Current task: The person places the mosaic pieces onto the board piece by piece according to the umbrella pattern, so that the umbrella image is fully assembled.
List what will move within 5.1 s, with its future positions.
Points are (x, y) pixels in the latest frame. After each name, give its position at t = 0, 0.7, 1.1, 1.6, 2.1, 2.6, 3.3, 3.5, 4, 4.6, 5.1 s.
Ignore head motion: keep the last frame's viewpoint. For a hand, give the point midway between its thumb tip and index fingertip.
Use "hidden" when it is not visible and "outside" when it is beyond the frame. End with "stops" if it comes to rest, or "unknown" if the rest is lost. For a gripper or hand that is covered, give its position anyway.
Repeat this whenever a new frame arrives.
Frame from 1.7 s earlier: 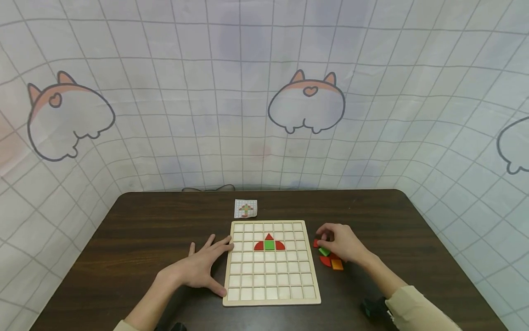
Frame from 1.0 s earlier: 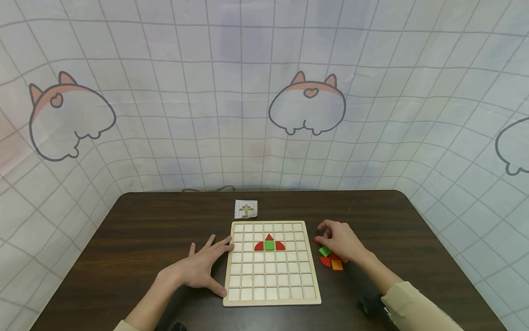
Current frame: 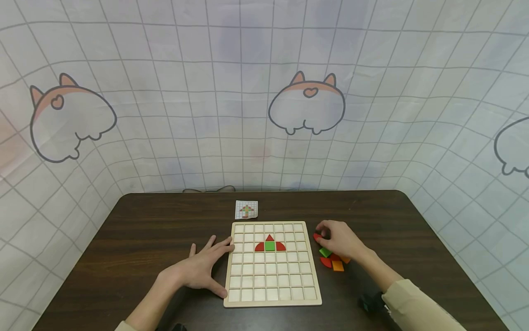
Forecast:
red quarter-circle tile: (317, 237) (317, 238) (316, 237) (314, 235) (303, 237) (292, 240) (276, 248) (272, 249) (263, 253) (255, 256) (252, 257)
right hand: (313, 233) (314, 234) (314, 234) (311, 233) (301, 235) (290, 238) (275, 246) (272, 247) (263, 251) (256, 253) (253, 254)

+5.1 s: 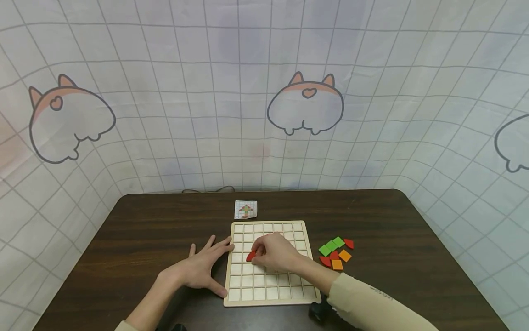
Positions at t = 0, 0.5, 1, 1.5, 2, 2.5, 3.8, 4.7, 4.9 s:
green square tile: (325, 250) (325, 250) (325, 250) (325, 250) (325, 250) hidden (324, 250) (318, 240) (317, 237)
right hand: (253, 253) (251, 254) (250, 254) (252, 253) (266, 252) (281, 250) (319, 242) (315, 235) (315, 233)

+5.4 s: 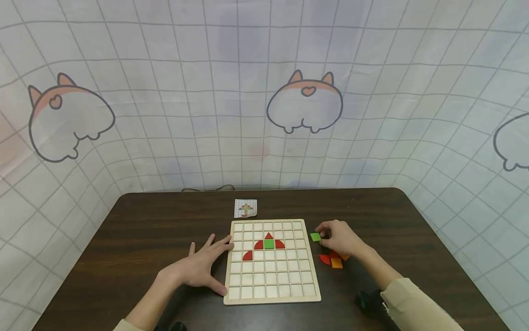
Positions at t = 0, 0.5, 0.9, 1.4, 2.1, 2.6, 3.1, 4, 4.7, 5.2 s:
green square tile: (316, 237) (313, 235) (313, 233) (308, 234) (294, 240) (276, 249) (261, 254) stops
right hand: (315, 235) (314, 234) (313, 231) (308, 232) (295, 237) (277, 247) (264, 250) (261, 249) (311, 241) (330, 239)

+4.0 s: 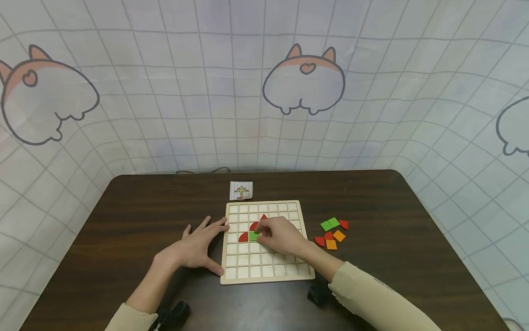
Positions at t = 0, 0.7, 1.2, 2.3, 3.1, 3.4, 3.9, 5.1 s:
orange square tile: (339, 236) (339, 236) (339, 236) (339, 237) (324, 227) (313, 226) (288, 234) (268, 235)
right hand: (257, 233) (307, 225) (326, 223) (335, 233) (321, 228) (311, 225) (288, 234) (267, 233)

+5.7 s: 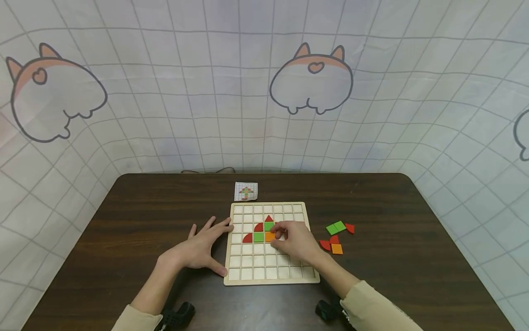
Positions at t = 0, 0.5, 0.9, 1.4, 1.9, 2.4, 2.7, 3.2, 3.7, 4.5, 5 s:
green square tile: (340, 226) (340, 226) (340, 226) (340, 226) (340, 226) (340, 226) (339, 229) (339, 229) (336, 225) (316, 226) (305, 232)
right hand: (270, 235) (274, 236) (287, 237) (308, 233) (323, 231) (335, 226) (336, 226) (337, 228) (333, 225) (314, 226) (303, 231)

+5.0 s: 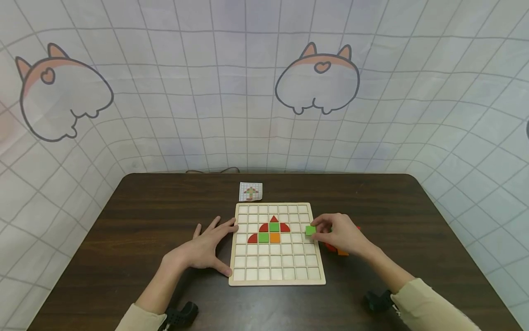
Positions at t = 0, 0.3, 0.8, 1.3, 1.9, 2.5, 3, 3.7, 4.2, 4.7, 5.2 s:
green square tile: (311, 231) (303, 233) (293, 236) (287, 237) stops
right hand: (309, 230) (302, 233) (292, 235) (287, 236) (286, 237) (295, 237) (316, 229) (345, 225) (352, 225) stops

